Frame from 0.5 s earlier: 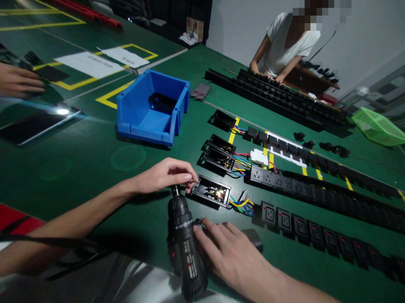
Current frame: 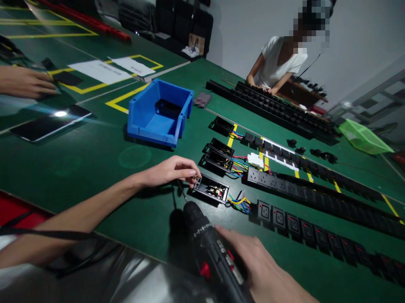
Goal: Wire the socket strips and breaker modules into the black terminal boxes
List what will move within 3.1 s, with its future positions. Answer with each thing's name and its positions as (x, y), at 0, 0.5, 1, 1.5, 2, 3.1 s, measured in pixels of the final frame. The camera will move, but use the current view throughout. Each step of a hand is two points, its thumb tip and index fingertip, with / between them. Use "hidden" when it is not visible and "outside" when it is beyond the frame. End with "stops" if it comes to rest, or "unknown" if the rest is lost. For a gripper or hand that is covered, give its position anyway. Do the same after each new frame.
black cordless drill: (218, 261) (286, 242) (279, 236) (273, 235) stops
black terminal box: (211, 190) (214, 189) (219, 188) stops
left hand: (197, 174)/(200, 179) (197, 183)/(201, 180) (220, 186)/(223, 183) (213, 185)/(217, 181) (212, 185)/(214, 181) (210, 186)/(211, 182)
right hand: (224, 279)/(217, 229) (293, 260)/(268, 260) (286, 247)/(265, 251) (279, 242)/(260, 249) (277, 241)/(257, 249) (274, 238)/(255, 246)

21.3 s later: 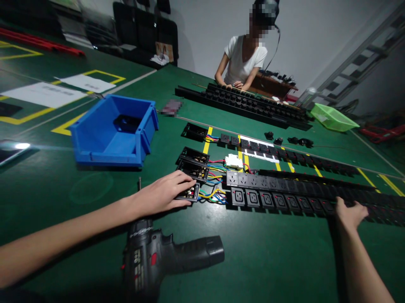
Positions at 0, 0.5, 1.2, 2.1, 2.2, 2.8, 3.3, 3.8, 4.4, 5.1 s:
socket strip with white breaker: (301, 178) (304, 178) (303, 173) (301, 166) (300, 164) (299, 162) (300, 158) (306, 156) (314, 153) (320, 162)
black terminal box: (194, 157) (194, 158) (193, 155) (192, 149) (192, 147) (190, 150) (186, 146) (182, 147) (181, 144) (180, 148)
left hand: (190, 202)/(198, 184) (200, 169)/(207, 159) (205, 159)/(208, 154) (198, 155)/(205, 149) (199, 153)/(206, 147) (205, 147)/(201, 153) (202, 148)/(198, 149) (189, 156)/(197, 142) (197, 150)/(200, 136) (252, 120)/(254, 120)
right hand: (337, 195)/(356, 198) (291, 175)/(294, 164) (268, 168)/(270, 163) (272, 162)/(274, 157) (274, 160)/(275, 157) (268, 151)/(267, 155) (276, 148)/(273, 153) (289, 145)/(289, 152) (295, 143)/(298, 141) (287, 157)/(299, 151)

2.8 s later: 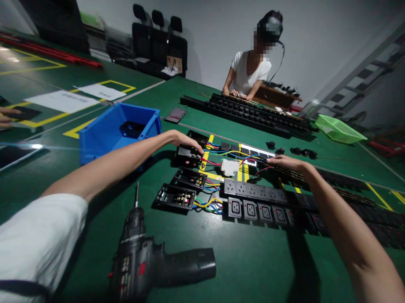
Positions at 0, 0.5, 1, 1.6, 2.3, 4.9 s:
socket strip with white breaker: (301, 173) (301, 170) (307, 169) (316, 166) (322, 176) (308, 262)
black terminal box: (189, 157) (186, 153) (182, 154) (181, 151) (178, 156) (178, 156)
left hand: (204, 155)/(201, 160) (201, 155)/(198, 157) (188, 163)/(197, 149) (195, 157)/(199, 144) (247, 131)/(251, 130) (194, 214)/(202, 208)
right hand: (268, 161)/(268, 165) (275, 158)/(273, 164) (288, 156)/(290, 163) (295, 154)/(298, 153) (286, 168)/(298, 163) (348, 284)/(362, 293)

